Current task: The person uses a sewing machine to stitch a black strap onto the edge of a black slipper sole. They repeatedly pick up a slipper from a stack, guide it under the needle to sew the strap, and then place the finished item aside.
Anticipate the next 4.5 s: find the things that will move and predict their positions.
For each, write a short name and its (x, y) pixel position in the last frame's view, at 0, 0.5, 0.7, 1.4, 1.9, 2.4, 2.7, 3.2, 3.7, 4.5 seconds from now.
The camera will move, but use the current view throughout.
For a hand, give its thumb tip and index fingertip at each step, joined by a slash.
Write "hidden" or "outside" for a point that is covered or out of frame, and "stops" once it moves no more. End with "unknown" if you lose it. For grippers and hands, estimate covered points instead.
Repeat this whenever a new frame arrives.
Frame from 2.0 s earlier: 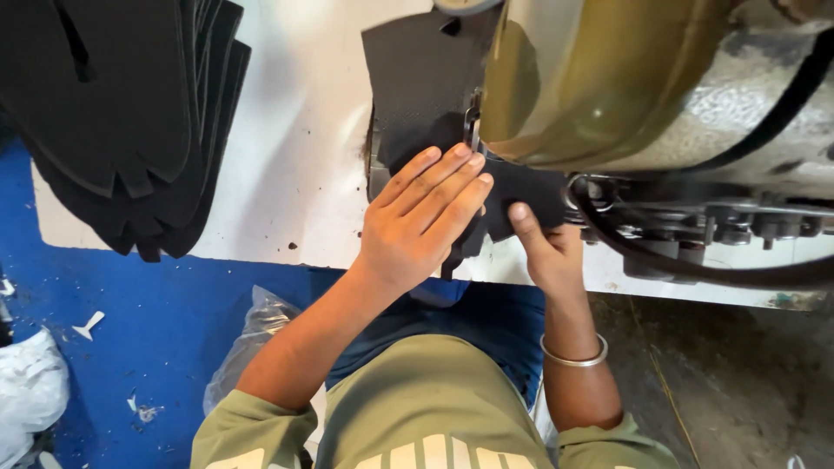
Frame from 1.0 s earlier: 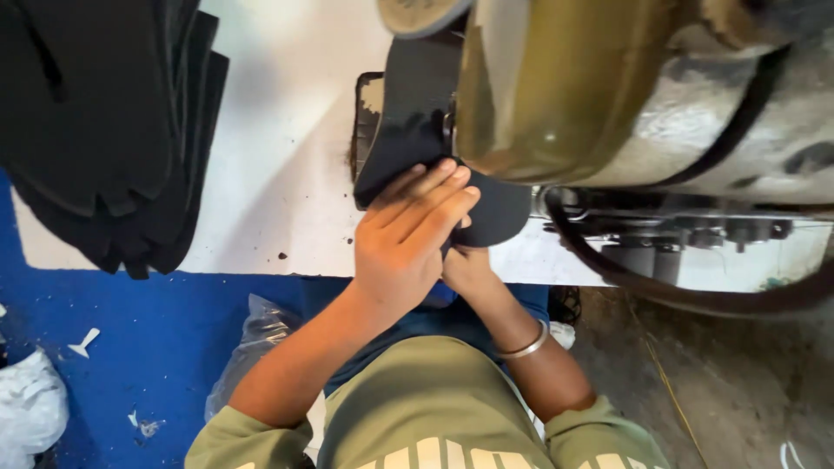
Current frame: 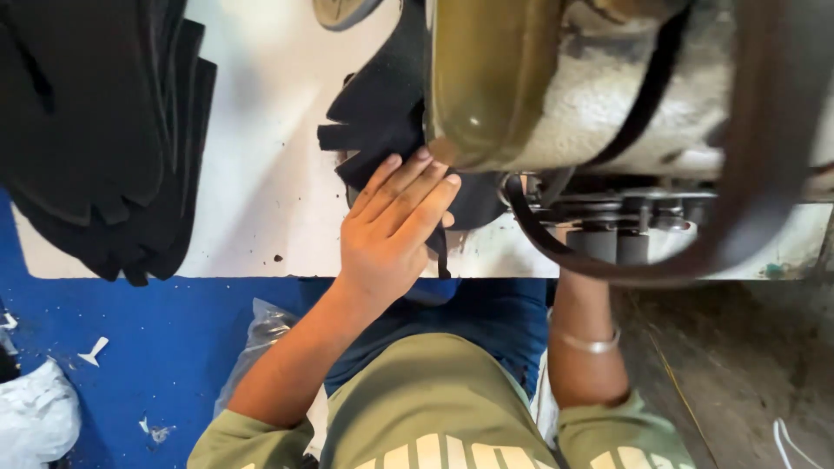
black slipper cutout: (397, 133) (391, 113) (390, 110) (386, 126) (381, 119) (374, 113) (377, 90) (350, 76) stops
long black strap: (442, 254) (441, 243) (448, 242) (427, 247) (428, 245) (425, 243) (419, 244) (419, 223) (378, 443) (415, 306)
left hand: (453, 207)/(452, 178) (439, 193)/(446, 172) (437, 190)/(444, 167) (437, 192)/(440, 175) (441, 194)/(443, 173) (432, 184)/(437, 174) (434, 185)/(447, 178) (414, 338)/(422, 322) (410, 357)/(404, 351) (428, 376)/(415, 337)
right hand: (524, 202)/(537, 177) (459, 200)/(480, 173) (457, 200)/(465, 176) (444, 219)/(454, 186) (443, 189)/(462, 161) (457, 202)/(456, 179) (516, 129)/(525, 117) (409, 266)/(390, 252) outside (465, 422)/(440, 404)

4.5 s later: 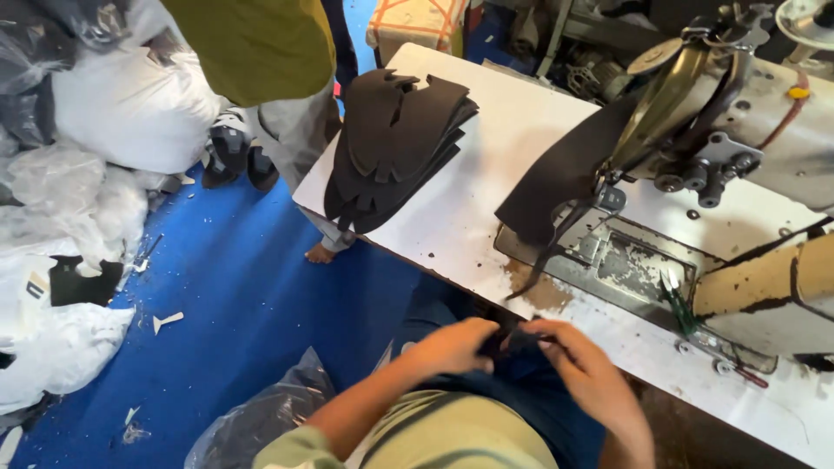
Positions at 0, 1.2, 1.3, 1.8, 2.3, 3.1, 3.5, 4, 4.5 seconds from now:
black slipper cutout: (395, 128) (395, 128) (395, 128) (372, 116) (385, 113) (432, 163) (521, 197) (531, 187) (535, 183)
long black strap: (537, 276) (535, 224) (533, 224) (535, 225) (541, 220) (550, 228) (556, 240) (540, 241) (535, 240)
left hand: (489, 368)/(498, 329) (398, 109)/(345, 85) (393, 100)/(336, 75) (367, 137)/(325, 104) (375, 122)/(348, 76) (440, 194)/(448, 161) (532, 225)/(538, 194) (546, 198)/(545, 172) (549, 192)/(545, 164)
right hand: (549, 349)/(535, 331) (551, 204)/(538, 202) (548, 207)/(535, 206) (543, 212)/(532, 211) (540, 221)/(530, 220) (537, 253)/(528, 245) (542, 277)/(536, 254) (523, 273)/(516, 249) (513, 270)/(507, 247)

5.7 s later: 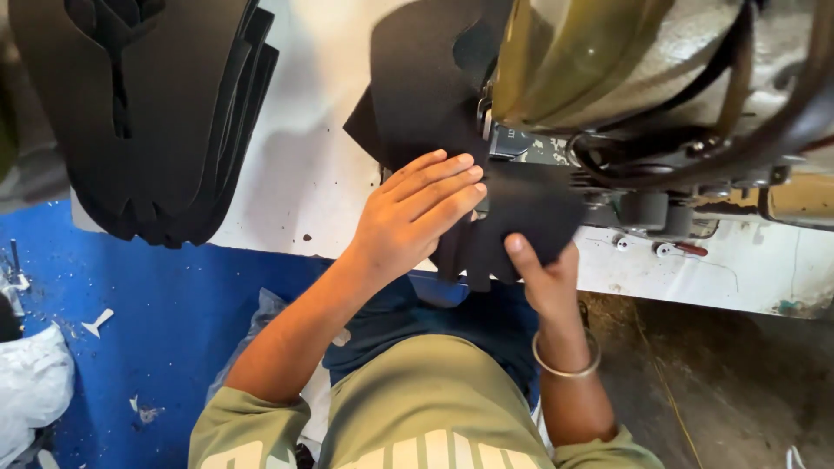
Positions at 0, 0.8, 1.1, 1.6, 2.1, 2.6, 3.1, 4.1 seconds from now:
black slipper cutout: (450, 143) (447, 131) (448, 131) (445, 127) (445, 129) (448, 132) (451, 128) (447, 135)
long black strap: (450, 254) (462, 243) (471, 242) (477, 238) (472, 236) (467, 234) (462, 232) (475, 255)
left hand: (465, 204)/(477, 186) (482, 198)/(488, 178) (481, 195)/(490, 172) (486, 188)/(495, 163) (485, 186)/(492, 160) (480, 193)/(494, 167) (477, 190)/(497, 168) (490, 196)/(496, 173)
right hand: (512, 238)/(514, 210) (515, 222)/(519, 191) (519, 212)/(521, 185) (492, 211)/(494, 176) (432, 224)/(436, 187) (424, 186)/(430, 159) (428, 188)/(433, 161) (506, 194)/(521, 168)

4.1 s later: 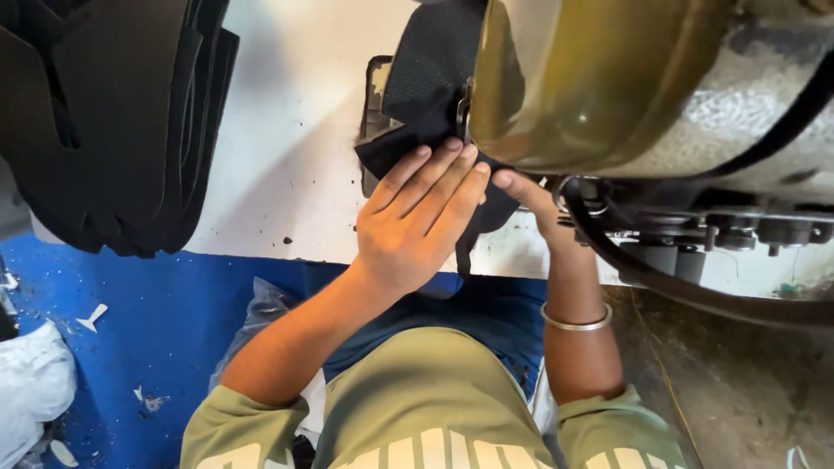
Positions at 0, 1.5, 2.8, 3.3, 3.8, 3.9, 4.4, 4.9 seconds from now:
black slipper cutout: (427, 117) (401, 103) (392, 86) stops
black slipper cutout: (81, 111) (81, 111) (81, 111) (81, 111) (50, 84) outside (357, 273) (347, 263)
long black strap: (464, 254) (458, 229) (452, 210) (458, 206) (445, 218) (451, 215) (466, 229) (477, 240)
left hand: (478, 187)/(482, 161) (459, 178)/(469, 163) (229, 257)/(228, 243) (148, 132)/(59, 115) outside outside (318, 271)/(298, 241) (310, 265)/(300, 246)
right hand: (499, 177)/(514, 146) (465, 179)/(487, 141) (433, 256)/(425, 244) (428, 307)/(405, 301) (441, 200)/(432, 178) (449, 195)/(432, 184) (462, 262)/(445, 249) (482, 319)/(461, 313)

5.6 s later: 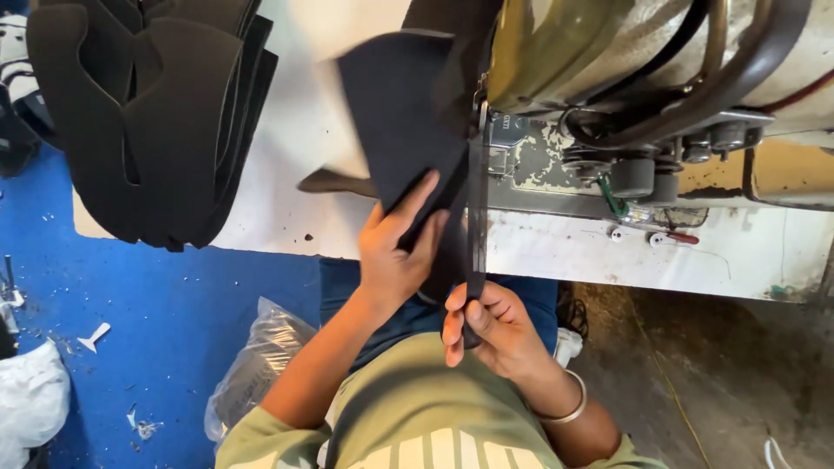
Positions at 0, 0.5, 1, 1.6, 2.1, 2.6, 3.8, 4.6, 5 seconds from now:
black slipper cutout: (417, 156) (425, 143) (426, 134) (419, 109) (439, 122) (453, 144) (442, 136) (444, 147) (444, 137)
long black strap: (477, 228) (464, 232) (446, 231) (450, 241) (456, 259) (448, 248) (472, 225) (463, 231) (459, 234)
left hand: (444, 214)/(432, 177) (447, 200)/(431, 150) (440, 192)/(428, 140) (444, 161)/(455, 137) (451, 189)/(485, 175) (469, 200)/(477, 185) (478, 184)/(484, 160) (466, 189)/(484, 164) (477, 196)/(483, 168)
right hand: (477, 304)/(454, 306) (452, 300)/(431, 296) (419, 290)/(401, 285) (432, 293)/(416, 288) (501, 204)/(468, 222) (503, 243)/(508, 212) (500, 210)/(506, 185) (386, 185)/(397, 163) (532, 211)/(539, 209)

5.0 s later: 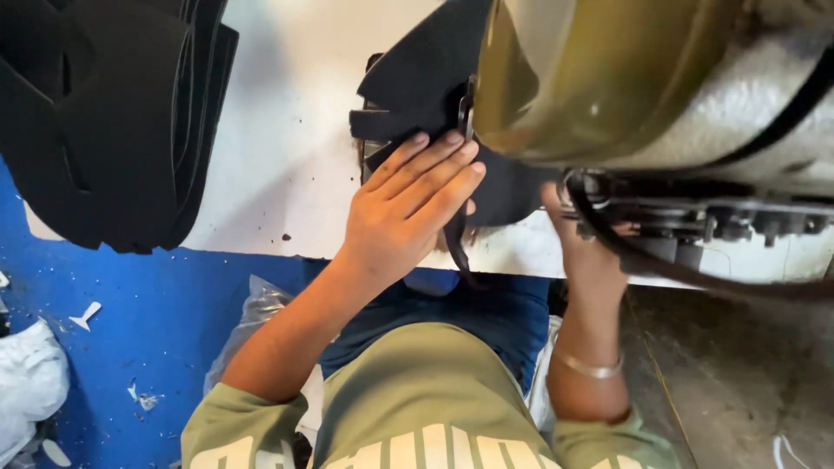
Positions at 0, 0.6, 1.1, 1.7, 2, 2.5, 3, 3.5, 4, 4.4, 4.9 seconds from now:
black slipper cutout: (437, 117) (427, 104) (418, 125) (409, 116) (397, 107) (410, 88) (359, 154) stops
long black strap: (455, 241) (459, 237) (458, 237) (453, 240) (455, 236) (436, 230) (419, 216) (478, 316) (399, 276) (376, 239) (384, 215)
left hand: (473, 195)/(478, 165) (463, 187)/(473, 159) (460, 182)/(478, 164) (461, 179)/(476, 169) (467, 178)/(483, 159) (456, 175)/(471, 163) (386, 317)/(395, 304) (343, 304)/(331, 285) (409, 335)/(407, 326) (418, 339)/(433, 309) (414, 316)/(422, 294)
right hand: (537, 198)/(545, 194) (475, 195)/(501, 163) (470, 214)/(466, 195) (471, 192)/(471, 179) (467, 195)/(461, 181) (528, 99)/(531, 83) (416, 238)/(397, 222) outside/(378, 394) (407, 347)/(403, 326) (413, 338)/(414, 318) (425, 320)/(429, 298)

